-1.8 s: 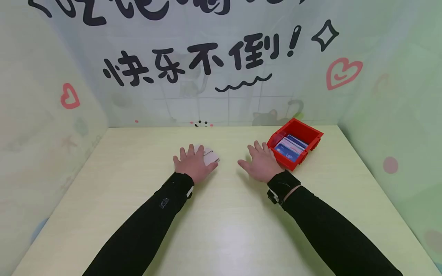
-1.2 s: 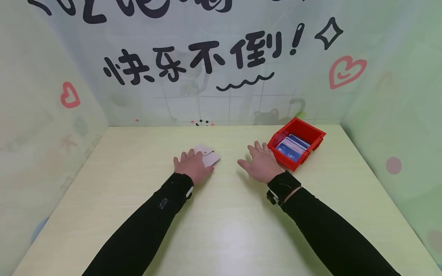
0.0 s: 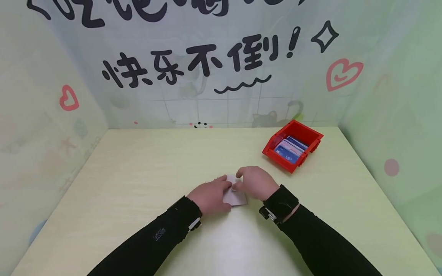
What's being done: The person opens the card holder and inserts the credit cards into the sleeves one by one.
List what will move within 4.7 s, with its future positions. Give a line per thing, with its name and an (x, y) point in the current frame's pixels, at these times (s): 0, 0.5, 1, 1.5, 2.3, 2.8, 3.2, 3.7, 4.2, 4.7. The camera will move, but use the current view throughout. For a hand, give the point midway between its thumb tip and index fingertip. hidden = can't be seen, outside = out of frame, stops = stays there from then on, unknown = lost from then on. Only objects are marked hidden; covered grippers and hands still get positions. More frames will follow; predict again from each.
pale pink card holder: (234, 191) (236, 204) (237, 205) (238, 204) (238, 204) (237, 202) (232, 198) (231, 192) (228, 187) (226, 185)
left hand: (227, 193) (229, 203) (231, 209) (228, 210) (230, 209) (230, 210) (226, 207) (225, 185) (216, 181) (214, 183)
right hand: (232, 181) (232, 198) (232, 201) (233, 199) (232, 199) (236, 198) (244, 193) (245, 188) (249, 184) (245, 177)

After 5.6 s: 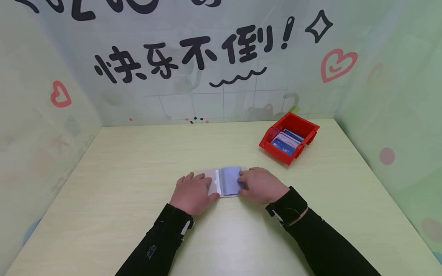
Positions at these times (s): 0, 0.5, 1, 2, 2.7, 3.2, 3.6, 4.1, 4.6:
blue credit card: (283, 146) (283, 146) (283, 146) (276, 143) (277, 141) (279, 140) (280, 135) (268, 135) (241, 153)
left hand: (212, 186) (212, 187) (212, 187) (211, 188) (212, 187) (212, 184) (214, 183) (215, 174) (221, 166)
right hand: (234, 185) (234, 184) (266, 144) (280, 144) (280, 140) (282, 138) (283, 134) (271, 128) (247, 145)

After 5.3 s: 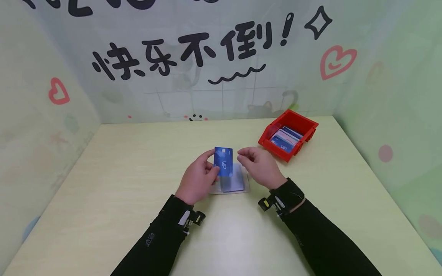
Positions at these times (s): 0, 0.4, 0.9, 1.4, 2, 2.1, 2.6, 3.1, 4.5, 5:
blue credit card: (223, 162) (215, 169) (214, 174) (215, 176) (218, 177) (218, 177) (221, 177) (223, 177) (232, 177) (234, 177)
left hand: (215, 158) (207, 164) (207, 167) (208, 169) (211, 170) (212, 170) (216, 174) (217, 176) (224, 179) (226, 179)
right hand: (234, 156) (234, 171) (233, 176) (233, 176) (233, 177) (233, 177) (233, 177) (234, 178) stops

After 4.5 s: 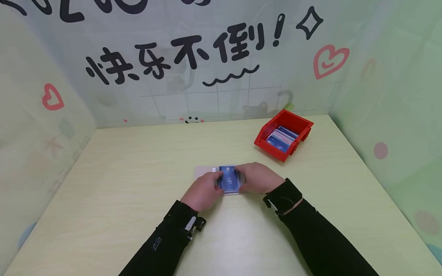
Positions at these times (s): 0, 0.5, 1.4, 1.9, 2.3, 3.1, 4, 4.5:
blue credit card: (229, 179) (230, 179) (230, 179) (229, 177) (227, 175) (219, 171) (209, 178) (207, 179)
left hand: (220, 180) (222, 180) (228, 181) (230, 178) (229, 176) (218, 173) (206, 173) (199, 176)
right hand: (232, 179) (233, 177) (233, 174) (232, 172) (232, 170) (234, 176) stops

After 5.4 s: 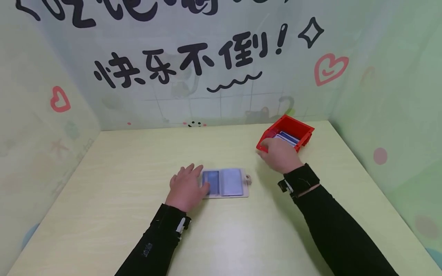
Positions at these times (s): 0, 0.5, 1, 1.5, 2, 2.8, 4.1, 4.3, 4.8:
blue credit card: (280, 147) (280, 147) (273, 143) (273, 143) (273, 142) (275, 133) (218, 178) (217, 177) (213, 165)
right hand: (255, 151) (274, 148) (276, 148) (276, 147) (276, 148) (274, 132) (214, 170) (215, 167) (220, 158)

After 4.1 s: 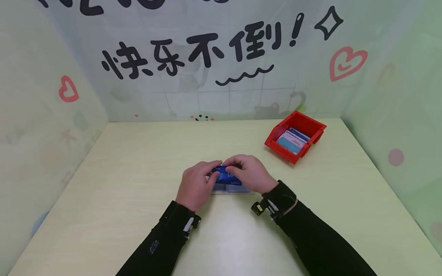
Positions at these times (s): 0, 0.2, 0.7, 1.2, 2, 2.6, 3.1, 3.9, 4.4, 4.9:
blue credit card: (227, 176) (225, 174) (221, 162) (221, 157) (235, 171) (234, 176) stops
left hand: (218, 166) (218, 167) (212, 161) (211, 160) (211, 172) (210, 174) stops
right hand: (222, 166) (222, 163) (228, 154) (224, 157) (238, 162) (235, 167) (235, 169) (235, 169) (235, 171) (231, 170)

